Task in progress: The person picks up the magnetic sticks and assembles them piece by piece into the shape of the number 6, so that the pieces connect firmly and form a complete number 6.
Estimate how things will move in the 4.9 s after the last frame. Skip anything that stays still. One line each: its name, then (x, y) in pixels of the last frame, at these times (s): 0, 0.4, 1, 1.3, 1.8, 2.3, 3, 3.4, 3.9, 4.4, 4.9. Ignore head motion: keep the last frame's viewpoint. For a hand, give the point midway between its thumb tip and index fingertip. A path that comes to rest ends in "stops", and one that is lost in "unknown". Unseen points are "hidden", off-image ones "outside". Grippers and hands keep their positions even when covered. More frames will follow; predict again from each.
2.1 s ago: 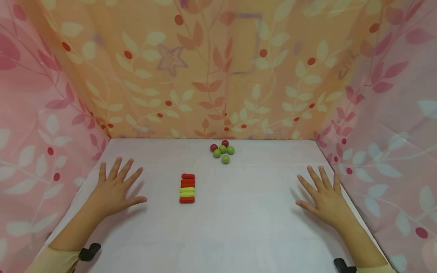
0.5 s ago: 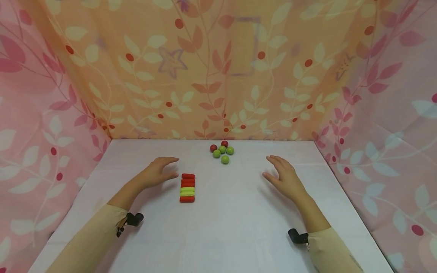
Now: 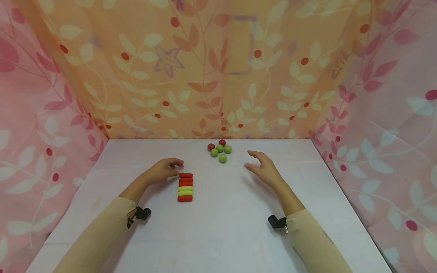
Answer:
red magnetic stick: (186, 175) (186, 175) (188, 175) (188, 174) (187, 172) (191, 171) (212, 180) (222, 183) (229, 186) (231, 187) (235, 187)
green magnetic ball: (223, 159) (223, 159) (223, 159) (222, 157) (224, 159) (230, 165) (240, 181) (241, 183) (241, 185) (242, 187) (245, 187)
left hand: (180, 169) (181, 174) (182, 174) (183, 175) (182, 174) (187, 174) (208, 182) (217, 185) (225, 189) (227, 189) (230, 188)
right hand: (246, 159) (235, 156) (223, 158) (222, 158) (222, 159) (229, 165) (239, 182) (240, 185) stops

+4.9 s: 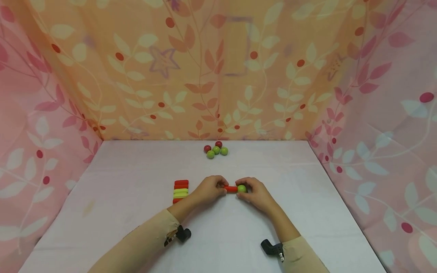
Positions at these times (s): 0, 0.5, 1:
left hand: (227, 190) (228, 190) (218, 167)

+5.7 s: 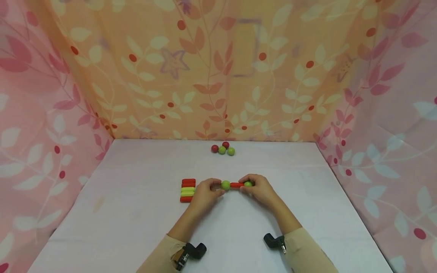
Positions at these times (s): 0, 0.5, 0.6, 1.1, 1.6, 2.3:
left hand: (222, 187) (199, 174) (193, 173) (186, 178) stops

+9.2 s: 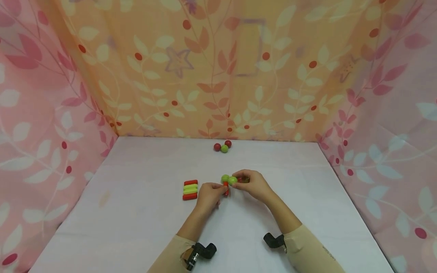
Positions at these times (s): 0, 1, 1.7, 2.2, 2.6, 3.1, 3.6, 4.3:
green magnetic ball: (233, 180) (230, 194) (228, 194) stops
left hand: (225, 190) (227, 185) (227, 184) (226, 184) (226, 185) (203, 177) (187, 181) (186, 182)
right hand: (231, 182) (230, 195) (229, 191) (229, 184) stops

